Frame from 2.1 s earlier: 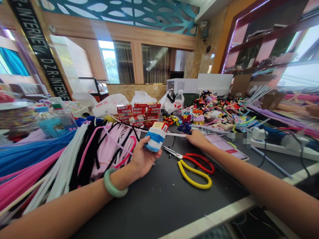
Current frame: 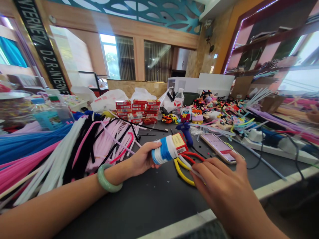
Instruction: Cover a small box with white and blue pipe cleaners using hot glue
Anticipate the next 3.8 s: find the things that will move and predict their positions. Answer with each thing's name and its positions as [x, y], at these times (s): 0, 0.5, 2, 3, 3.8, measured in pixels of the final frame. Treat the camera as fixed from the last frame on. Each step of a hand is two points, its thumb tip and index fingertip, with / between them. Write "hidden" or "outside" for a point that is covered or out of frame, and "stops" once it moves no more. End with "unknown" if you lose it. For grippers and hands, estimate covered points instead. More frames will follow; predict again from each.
small box wrapped in blue and white pipe cleaners: [169, 149] [172, 153] [178, 173] stops
left hand: [162, 142]/[168, 148] [169, 150]/[166, 150] [175, 174]/[171, 163] [174, 174]/[171, 161] [174, 176]/[173, 162]
right hand: [196, 171]/[194, 178] [193, 178]/[187, 180] [186, 164]/[185, 169] [189, 162]/[187, 164] [187, 165]/[194, 149]

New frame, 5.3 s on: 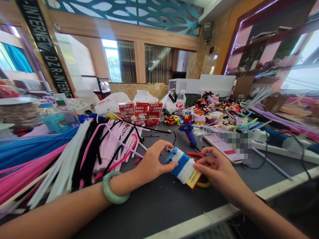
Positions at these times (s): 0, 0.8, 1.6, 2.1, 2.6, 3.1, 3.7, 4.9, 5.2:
small box wrapped in blue and white pipe cleaners: [183, 167] [188, 166] [185, 170] [185, 167] [186, 158] [188, 152] [185, 159] stops
left hand: [176, 164]/[174, 151] [175, 159]/[176, 156] [167, 145]/[163, 158] [166, 149]/[168, 153] [166, 151]/[163, 156] [159, 140]/[158, 131] [179, 160]/[170, 158] [171, 154]/[171, 160] [163, 144]/[160, 155]
right hand: [193, 163]/[201, 155] [197, 161]/[202, 157] [196, 163]/[201, 161] [196, 165]/[204, 162] [198, 162]/[206, 160] [199, 160]/[209, 160] [195, 166]/[207, 168] [196, 166]/[204, 170] [195, 166]/[205, 169]

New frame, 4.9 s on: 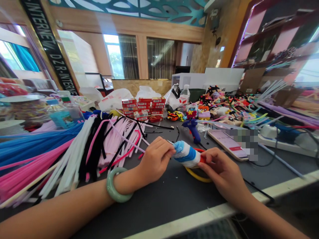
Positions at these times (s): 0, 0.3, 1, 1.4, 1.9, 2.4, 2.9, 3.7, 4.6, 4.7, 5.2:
small box wrapped in blue and white pipe cleaners: [188, 155] [186, 155] [186, 154] [187, 154] [188, 154] [188, 154] [186, 155] [185, 157] [185, 163] [185, 165] [184, 166]
left hand: [174, 149]/[174, 156] [166, 139]/[163, 150] [162, 136]/[167, 132] [171, 146]/[175, 136] [175, 152]/[178, 153] [175, 148]/[173, 151] [167, 137]/[168, 143] [167, 144]/[174, 134] [179, 173]/[190, 156] [176, 170]/[189, 158] [177, 171]/[189, 160]
right hand: [199, 162]/[209, 166] [199, 162]/[209, 165] [200, 160]/[207, 163] [199, 161]/[207, 163] [199, 161]/[207, 163] [199, 161]/[206, 164] [199, 161]/[205, 164] [197, 164]/[203, 165] [196, 166]/[204, 167] [196, 167]/[203, 168] [197, 167]/[203, 171]

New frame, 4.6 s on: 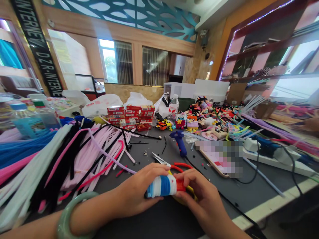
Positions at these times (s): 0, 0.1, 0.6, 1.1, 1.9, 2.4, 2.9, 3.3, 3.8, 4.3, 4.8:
small box wrapped in blue and white pipe cleaners: [165, 186] [165, 188] [163, 190] [163, 188] [163, 189] [163, 188] [163, 187] [163, 189] [165, 193] stops
left hand: [159, 197]/[170, 178] [156, 194]/[170, 181] [156, 195]/[169, 182] [160, 198]/[166, 177] [170, 207]/[170, 181] [169, 202]/[166, 178] [168, 194]/[164, 178] [169, 194]/[164, 180] [170, 201]/[166, 183] [170, 193]/[170, 183] [171, 194]/[171, 183]
right hand: [178, 190]/[184, 191] [178, 191]/[183, 193] [178, 191]/[184, 198] [180, 194]/[183, 198] [177, 193]/[178, 195] [180, 197]/[175, 185] [178, 201]/[174, 172] [177, 205]/[173, 172] [182, 205]/[175, 174] [175, 210]/[175, 170] [176, 210]/[175, 169]

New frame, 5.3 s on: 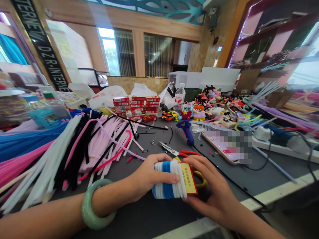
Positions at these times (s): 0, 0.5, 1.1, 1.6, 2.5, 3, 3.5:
left hand: [183, 183]/[175, 168] [183, 182]/[174, 169] [182, 182]/[174, 169] [184, 186]/[175, 171] [185, 193]/[178, 174] [184, 192]/[181, 174] [180, 188]/[178, 176]
right hand: [188, 188]/[183, 162] [189, 188]/[181, 169] [190, 190]/[178, 178] [189, 191]/[183, 180] [185, 191]/[182, 158] [185, 194]/[175, 162] [187, 194]/[175, 167]

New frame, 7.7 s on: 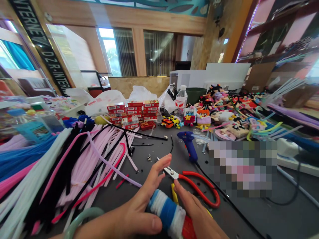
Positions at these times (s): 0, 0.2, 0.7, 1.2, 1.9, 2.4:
small box wrapped in blue and white pipe cleaners: [171, 216] [173, 216] [173, 214] [160, 193] [156, 163] [154, 155]
left hand: [164, 202]/[169, 159] outside/[174, 162] [170, 229]/[165, 157] [157, 176]/[148, 140] [150, 144]/[144, 127] [145, 136]/[142, 125]
right hand: [189, 215]/[178, 184] [180, 222]/[178, 196] outside/[175, 195] outside/[160, 166] [143, 177]/[159, 137] [150, 148]/[161, 128]

